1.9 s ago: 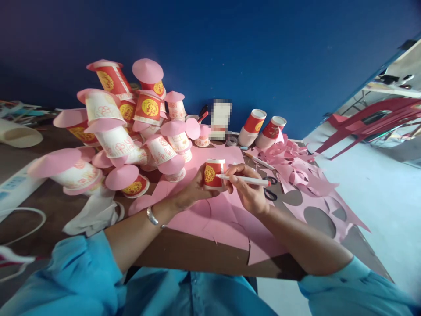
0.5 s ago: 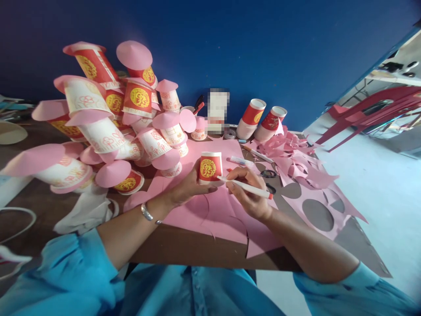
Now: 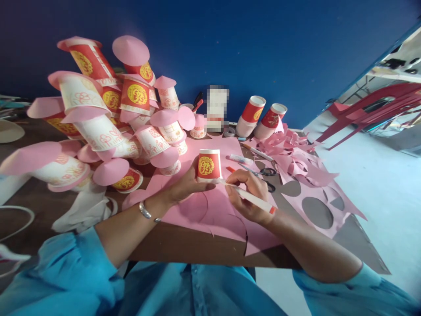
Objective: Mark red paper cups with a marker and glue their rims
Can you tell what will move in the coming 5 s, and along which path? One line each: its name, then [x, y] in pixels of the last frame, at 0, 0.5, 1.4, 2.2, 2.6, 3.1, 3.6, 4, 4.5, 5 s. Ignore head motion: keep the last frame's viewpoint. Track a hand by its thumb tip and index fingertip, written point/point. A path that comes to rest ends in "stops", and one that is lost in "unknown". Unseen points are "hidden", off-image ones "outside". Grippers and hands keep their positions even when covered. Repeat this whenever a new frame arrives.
white marker with red end: [250, 197] [246, 190] [247, 195] stops
left hand: [218, 185]/[213, 161] [221, 185]/[219, 168] [218, 187]/[214, 160] stops

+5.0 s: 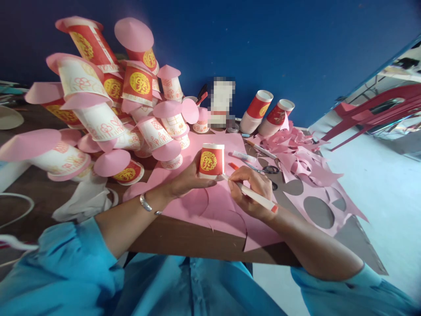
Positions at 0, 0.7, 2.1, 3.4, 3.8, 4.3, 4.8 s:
white marker with red end: [250, 193] [249, 197] [248, 199] stops

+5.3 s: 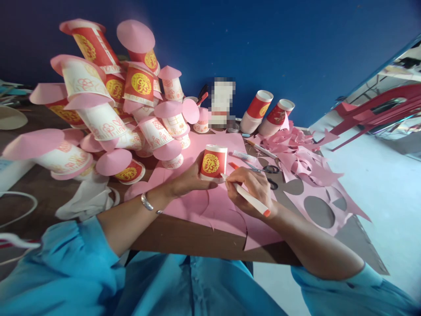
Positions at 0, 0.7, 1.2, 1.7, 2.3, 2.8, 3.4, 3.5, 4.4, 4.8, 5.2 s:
right hand: [230, 179]/[228, 187] [230, 179]/[228, 187] [232, 178]/[229, 186] [231, 179]/[229, 187] [231, 179]/[229, 187] [231, 182]/[228, 190] [228, 183]/[226, 190] [229, 183]/[227, 190] [226, 184]/[226, 178] [228, 183]/[227, 187] [229, 181]/[227, 185]

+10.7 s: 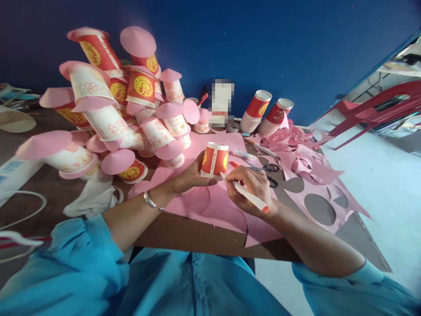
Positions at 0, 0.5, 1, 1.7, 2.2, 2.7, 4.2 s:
red paper cup with gold emblem: [215, 161] [215, 161] [215, 161] [215, 160] [214, 160] [214, 159] [214, 152]
white marker with red end: [246, 193] [246, 191] [247, 192] [247, 191] [246, 192] [247, 192] [252, 182]
left hand: [220, 182]/[221, 152] [221, 183]/[222, 152] [221, 183]/[223, 152] [220, 181]/[221, 153] [220, 181]/[222, 152] [219, 181]/[221, 152] [215, 171]/[220, 145]
right hand: [229, 178]/[227, 184] [231, 176]/[229, 182] [231, 176]/[229, 183] [233, 175]/[231, 182] [232, 176]/[229, 183] [233, 175]/[230, 183] [233, 170]/[233, 169]

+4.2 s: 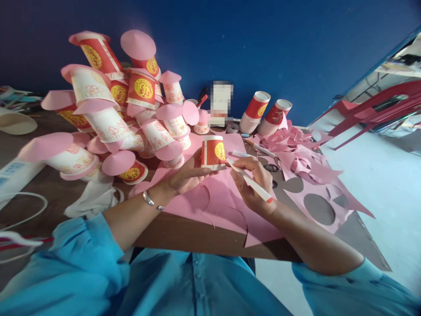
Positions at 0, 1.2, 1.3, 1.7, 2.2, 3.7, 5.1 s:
white marker with red end: [251, 183] [245, 197] [244, 196] [244, 196] [244, 195] stops
left hand: [214, 171]/[220, 145] [220, 178]/[222, 151] stops
right hand: [232, 170]/[232, 170] [227, 181]/[224, 184] stops

